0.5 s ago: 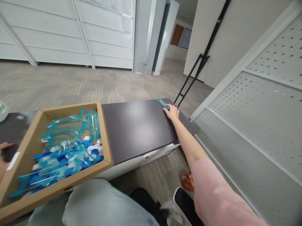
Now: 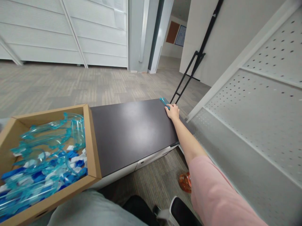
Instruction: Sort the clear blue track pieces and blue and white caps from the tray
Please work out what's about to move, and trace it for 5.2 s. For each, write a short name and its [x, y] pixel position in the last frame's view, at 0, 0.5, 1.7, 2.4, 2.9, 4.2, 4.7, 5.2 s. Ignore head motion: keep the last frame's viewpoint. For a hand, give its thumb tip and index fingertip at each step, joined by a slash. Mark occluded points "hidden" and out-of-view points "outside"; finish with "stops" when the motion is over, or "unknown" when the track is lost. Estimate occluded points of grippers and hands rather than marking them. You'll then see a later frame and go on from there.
curved clear blue track piece: hidden hidden [34, 160] [59, 152] [90, 153] [174, 122] [179, 120] [175, 124]
right hand: [165, 107]/[164, 106] [167, 105]/[168, 102] [58, 149]/[57, 149] [90, 135]/[77, 138] [120, 133]/[110, 136] [178, 121]/[175, 118] [183, 120]/[179, 117] [176, 114]/[175, 112]

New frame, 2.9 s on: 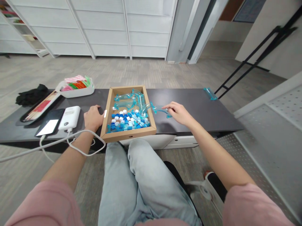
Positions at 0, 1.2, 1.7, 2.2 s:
curved clear blue track piece: [160, 110] [221, 110] [227, 110] [223, 110]
right hand: [168, 109]/[160, 110] [222, 114]/[218, 110] [228, 114]/[222, 111] [222, 104]/[220, 103]

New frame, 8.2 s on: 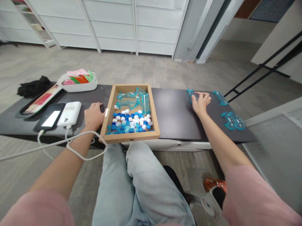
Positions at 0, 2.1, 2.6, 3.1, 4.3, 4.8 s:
straight clear blue track piece: [146, 104] [146, 104] [146, 104] [146, 102] [210, 94] [208, 95]
right hand: [192, 95]/[194, 93] [217, 100]/[212, 98] [211, 93]/[209, 91] [143, 113]/[142, 108] [210, 100]/[207, 97] [203, 102]/[202, 99]

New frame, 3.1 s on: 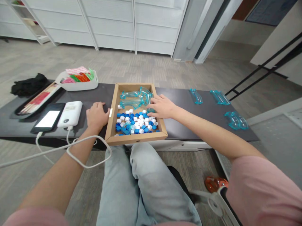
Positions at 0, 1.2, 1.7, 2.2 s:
straight clear blue track piece: [150, 102] [212, 94] [210, 95] [209, 93]
right hand: [147, 114]/[145, 108] [213, 100]/[209, 97] [205, 102]/[204, 99] [204, 98]/[205, 95]

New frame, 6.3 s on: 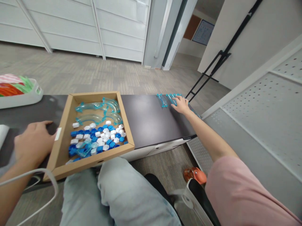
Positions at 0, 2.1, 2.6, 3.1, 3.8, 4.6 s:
curved clear blue track piece: [90, 119] [171, 120] [186, 116] [188, 118] stops
short clear blue track piece: [85, 149] [85, 149] [85, 149] [85, 149] [85, 144] [154, 101]
right hand: [172, 105]/[172, 99] [170, 121]/[167, 119] [183, 119]/[181, 117] [174, 119]/[173, 113] [87, 150]/[77, 141] [153, 105]/[151, 99]

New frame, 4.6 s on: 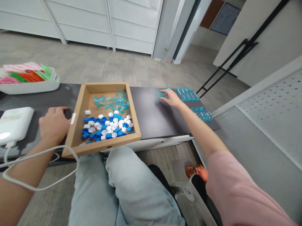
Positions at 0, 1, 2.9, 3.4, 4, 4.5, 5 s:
short clear blue track piece: [162, 95] [153, 91] stops
curved clear blue track piece: [108, 101] [108, 101] [172, 111] [186, 115] [190, 116] stops
right hand: [161, 99]/[159, 92] [125, 101]/[123, 93] [175, 113]/[173, 107] [189, 116]/[185, 113] [168, 112]/[166, 112] [119, 112]/[114, 110] [109, 94]/[119, 108]

